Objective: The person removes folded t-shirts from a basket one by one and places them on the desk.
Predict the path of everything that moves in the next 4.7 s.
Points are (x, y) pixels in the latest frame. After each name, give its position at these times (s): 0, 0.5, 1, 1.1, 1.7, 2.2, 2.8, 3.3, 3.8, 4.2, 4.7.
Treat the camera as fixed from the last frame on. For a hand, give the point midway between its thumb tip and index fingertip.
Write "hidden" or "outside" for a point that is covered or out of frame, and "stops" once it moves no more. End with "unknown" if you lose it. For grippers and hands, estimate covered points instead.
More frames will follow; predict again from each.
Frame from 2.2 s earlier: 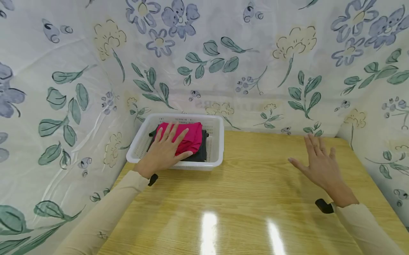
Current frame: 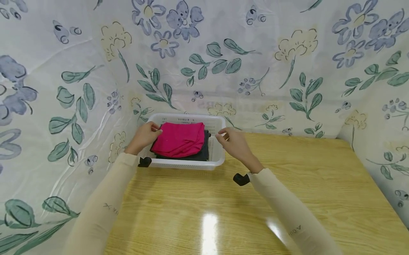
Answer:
folded pink t-shirt: (180, 140) (180, 140) (181, 140) (181, 139) (180, 139) (179, 140) (178, 140) (178, 136) (181, 134) (184, 134) (192, 133)
left hand: (151, 129) (151, 131) (151, 133) (152, 134) (154, 134) (162, 134) (161, 134) (158, 130) (161, 128) (164, 127) (171, 126)
right hand: (206, 134) (191, 136) (189, 135) (188, 135) (186, 134) (179, 134) (179, 133) (181, 130) (184, 127) (187, 127) (194, 126)

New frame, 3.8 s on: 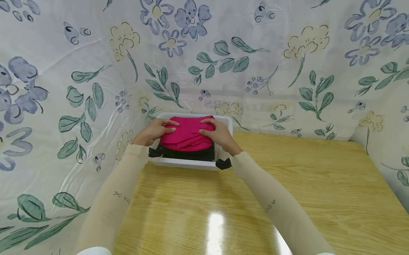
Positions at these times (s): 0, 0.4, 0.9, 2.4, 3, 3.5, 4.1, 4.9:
folded pink t-shirt: (187, 133) (190, 133) (198, 132) (229, 132) (245, 130) (259, 132) (266, 135) (262, 144)
left hand: (168, 127) (171, 126) (178, 126) (206, 126) (222, 125) (235, 127) (243, 130) (238, 140)
right hand: (190, 127) (193, 126) (201, 126) (231, 127) (248, 126) (260, 127) (267, 130) (259, 137)

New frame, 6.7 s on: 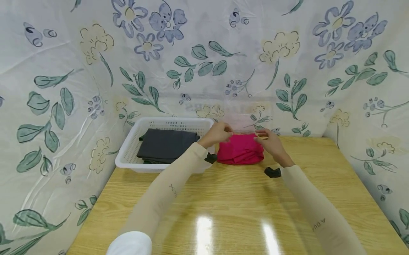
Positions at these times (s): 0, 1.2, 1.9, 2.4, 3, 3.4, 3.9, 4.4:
left hand: (223, 133) (193, 134) (172, 135) (157, 133) (144, 131) (142, 138) (143, 140) (145, 141)
right hand: (244, 134) (212, 132) (191, 134) (177, 139) (175, 142) (175, 144) (174, 143) (172, 141)

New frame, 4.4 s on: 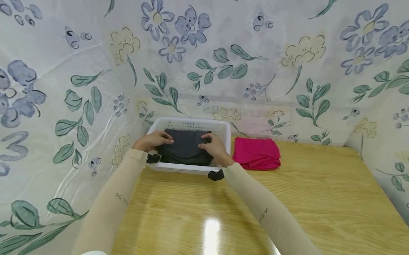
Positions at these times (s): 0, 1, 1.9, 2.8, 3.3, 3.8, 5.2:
folded dark gray t-shirt: (185, 145) (184, 145) (184, 143) (190, 138) (195, 135) (205, 134) (233, 133)
left hand: (163, 140) (164, 141) (161, 139) (164, 135) (169, 131) (178, 129) (205, 129)
right hand: (190, 141) (191, 138) (189, 136) (196, 133) (202, 130) (212, 128) (242, 129)

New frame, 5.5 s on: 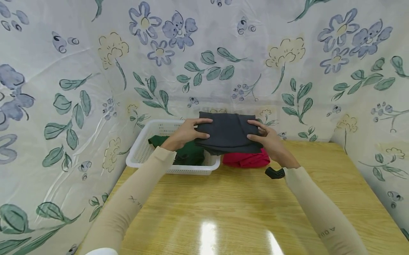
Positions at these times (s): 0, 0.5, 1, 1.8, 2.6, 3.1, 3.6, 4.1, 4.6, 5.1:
folded dark gray t-shirt: (228, 132) (238, 132) (250, 134) (272, 137) (293, 144) (297, 151) (296, 153) (295, 155) stops
left hand: (201, 128) (211, 129) (223, 130) (243, 133) (263, 141) (269, 148) (267, 150) (266, 152) (264, 154) (260, 145)
right hand: (236, 128) (247, 129) (259, 131) (279, 135) (299, 141) (303, 146) (301, 148) (301, 151) (304, 148) (296, 143)

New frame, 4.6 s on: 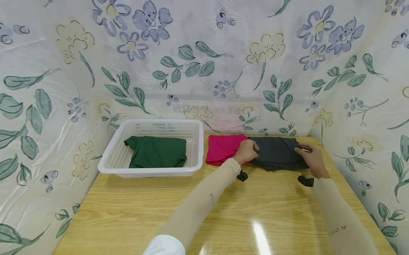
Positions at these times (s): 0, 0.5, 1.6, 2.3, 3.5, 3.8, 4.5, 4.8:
left hand: (247, 152) (243, 143) (207, 134) (185, 132) (141, 130) (136, 131) (133, 135) (132, 139)
right hand: (285, 144) (277, 139) (241, 133) (208, 132) (164, 141) (163, 142) (161, 146) (161, 148)

